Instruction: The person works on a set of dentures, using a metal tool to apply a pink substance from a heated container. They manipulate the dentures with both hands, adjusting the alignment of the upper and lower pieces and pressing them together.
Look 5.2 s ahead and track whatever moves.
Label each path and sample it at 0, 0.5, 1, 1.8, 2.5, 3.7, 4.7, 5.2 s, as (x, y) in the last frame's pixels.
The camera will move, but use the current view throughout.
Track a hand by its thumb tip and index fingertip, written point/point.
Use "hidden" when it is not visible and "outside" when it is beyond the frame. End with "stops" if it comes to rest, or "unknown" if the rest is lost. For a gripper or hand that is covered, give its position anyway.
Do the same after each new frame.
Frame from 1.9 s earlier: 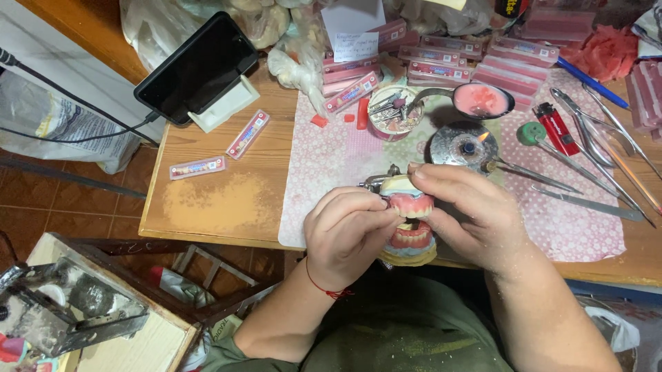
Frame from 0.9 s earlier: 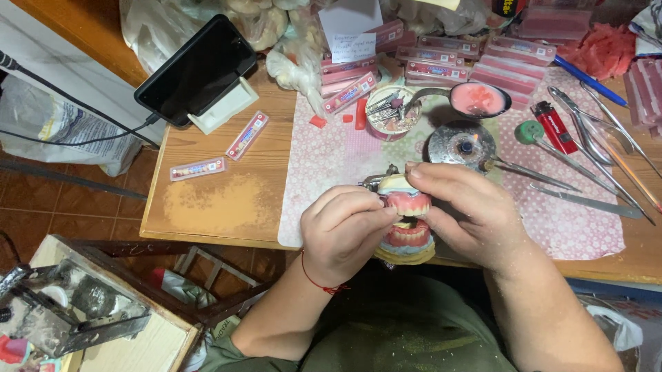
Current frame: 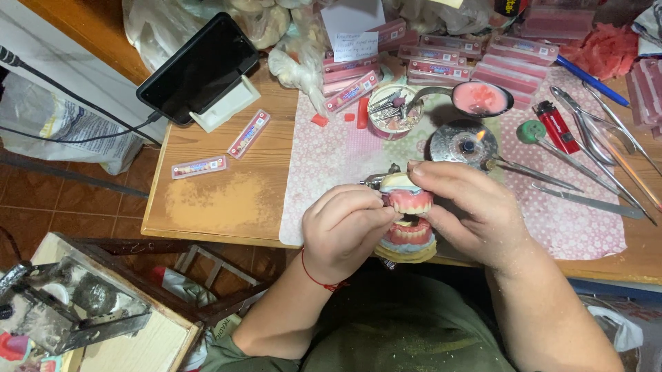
denture set on metal articulator: (407, 218) (405, 218) (405, 219) (405, 218) (405, 218) (407, 217) (404, 200) (413, 202)
left hand: (392, 216)/(388, 215) (393, 214)/(388, 216) (391, 215)/(392, 212) (394, 214)/(394, 212) (391, 214)/(390, 211) (401, 275)/(396, 176) (375, 183)/(380, 134) (404, 220)/(404, 220)
right hand: (421, 209)/(417, 176) (421, 208)/(417, 176) (419, 211)/(417, 178) (422, 209)/(416, 178) (419, 209)/(416, 178) (413, 258)/(424, 172) (417, 246)/(425, 196) (417, 248)/(419, 201)

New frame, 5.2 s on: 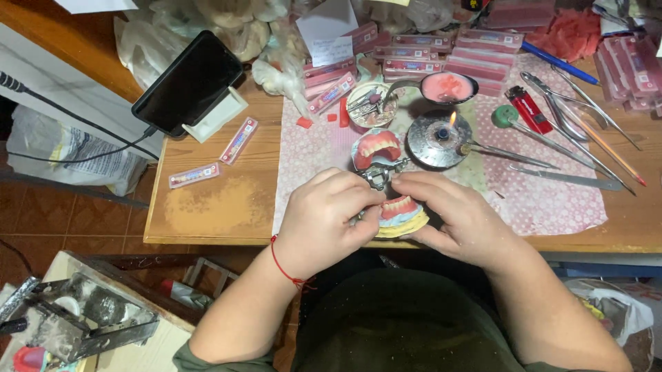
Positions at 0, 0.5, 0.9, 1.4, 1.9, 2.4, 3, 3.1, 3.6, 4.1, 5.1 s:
left hand: (381, 204)/(381, 204) (380, 199)/(371, 210) (378, 200)/(376, 207) (379, 196)/(381, 202) (377, 197)/(381, 201) (378, 205)/(384, 204) (350, 226)/(357, 223) (330, 225)/(338, 222) (359, 109)/(347, 131) (440, 76)/(458, 67) (350, 161)/(366, 132)
right hand: (398, 231)/(397, 186) (400, 230)/(395, 187) (400, 228)/(395, 188) (399, 227)/(394, 189) (399, 225)/(394, 190) (399, 224)/(395, 189) (397, 226)/(393, 185) (395, 228)/(392, 185) (429, 245)/(411, 171) (462, 222)/(423, 173) (390, 240)/(412, 156)

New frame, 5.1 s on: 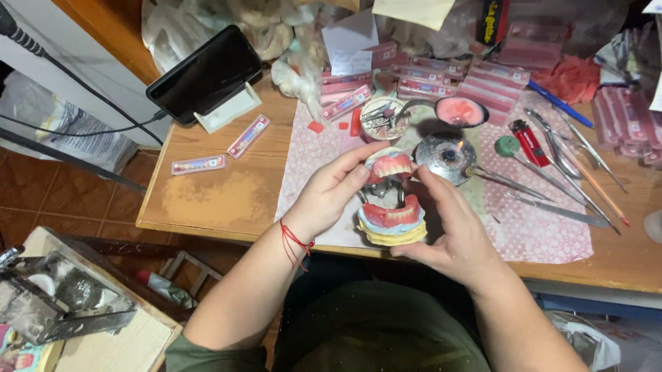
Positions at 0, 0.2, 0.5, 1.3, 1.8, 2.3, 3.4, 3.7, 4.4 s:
denture set on metal articulator: (391, 198) (390, 205) (394, 214) stops
left hand: (366, 167)/(384, 142) (370, 178)/(389, 155) (376, 196)/(397, 175) (377, 209)/(395, 178) stops
right hand: (395, 249)/(426, 169) (390, 255)/(422, 170) (387, 258)/(421, 179) (391, 265)/(412, 187) stops

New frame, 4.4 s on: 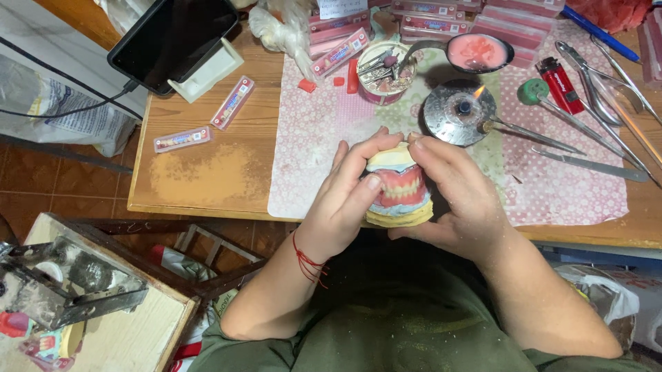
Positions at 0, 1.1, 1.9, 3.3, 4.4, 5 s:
denture set on metal articulator: (397, 185) (398, 185) (398, 192) (398, 193) (398, 193) (426, 184)
left hand: (380, 180)/(396, 139) (401, 237)/(399, 140) (406, 219)/(401, 154) (406, 222)/(402, 154) (405, 221)/(402, 153) (449, 213)/(407, 139)
right hand: (394, 236)/(418, 148) (396, 238)/(423, 149) (395, 230)/(422, 162) (396, 233)/(422, 162) (397, 239)/(420, 160) (416, 229)/(430, 137)

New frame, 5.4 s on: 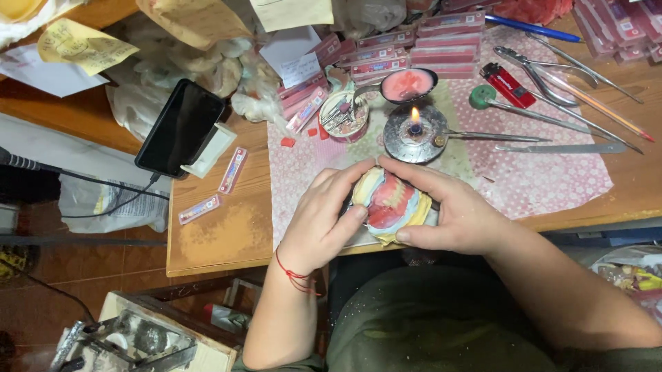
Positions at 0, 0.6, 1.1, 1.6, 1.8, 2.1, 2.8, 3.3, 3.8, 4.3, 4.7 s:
denture set on metal articulator: (389, 205) (389, 206) (389, 208) (385, 206) (371, 206) (372, 207) (388, 219) (381, 223) (370, 223) stops
translucent plastic torch bottle with nozzle: hidden hidden hidden hidden hidden hidden outside outside (449, 198) (442, 200) (508, 179)
left hand: (364, 206)/(371, 165) (372, 207)/(367, 165) (376, 214)/(372, 166) (350, 206)/(348, 160) (328, 203)/(334, 157) (363, 217)/(338, 166) (384, 187)/(374, 155) (397, 203)/(402, 181) (380, 201)/(381, 184) (381, 202)/(385, 184) (377, 204)/(395, 180)
right hand: (398, 235)/(385, 162) (399, 240)/(391, 152) (397, 236)/(387, 158) (397, 235)/(386, 163) (392, 253)/(384, 162) (393, 258)/(387, 163) (600, 171)/(581, 189) outside (434, 230)/(456, 175) (427, 229)/(446, 179) (489, 208)/(523, 159)

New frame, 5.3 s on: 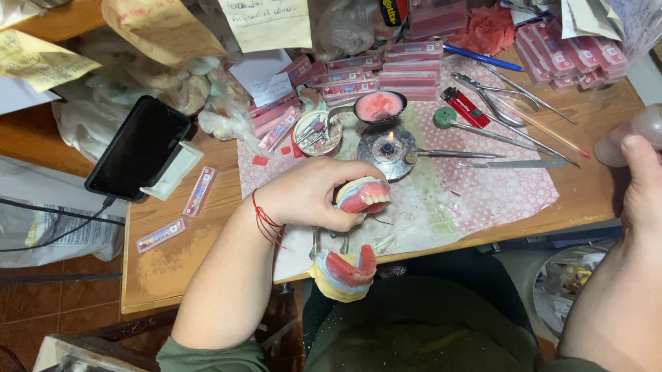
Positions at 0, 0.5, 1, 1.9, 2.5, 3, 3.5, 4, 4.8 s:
denture set on metal articulator: (346, 239) (346, 234) (343, 234) (326, 185) (321, 186) (321, 188) (319, 195) (318, 198) (309, 193)
translucent plastic torch bottle with nozzle: (628, 142) (483, 188) (436, 200) (466, 211) (400, 225) (410, 225) (408, 227) (408, 221) (638, 127)
left hand: (353, 220)/(379, 194) (351, 214)/(384, 187) (349, 212)/(383, 188) (308, 159)/(303, 129) (302, 164)/(291, 125) (303, 165)/(299, 135) (305, 169)/(299, 133) (307, 172)/(299, 135) (295, 164)/(290, 137)
right hand: (626, 140)/(623, 135) (471, 215)/(489, 169) (427, 230)/(435, 177) (450, 238)/(475, 181) (390, 254)/(407, 199) (401, 254)/(413, 199) (402, 257)/(408, 204) (403, 250)/(409, 201) (615, 141)/outside

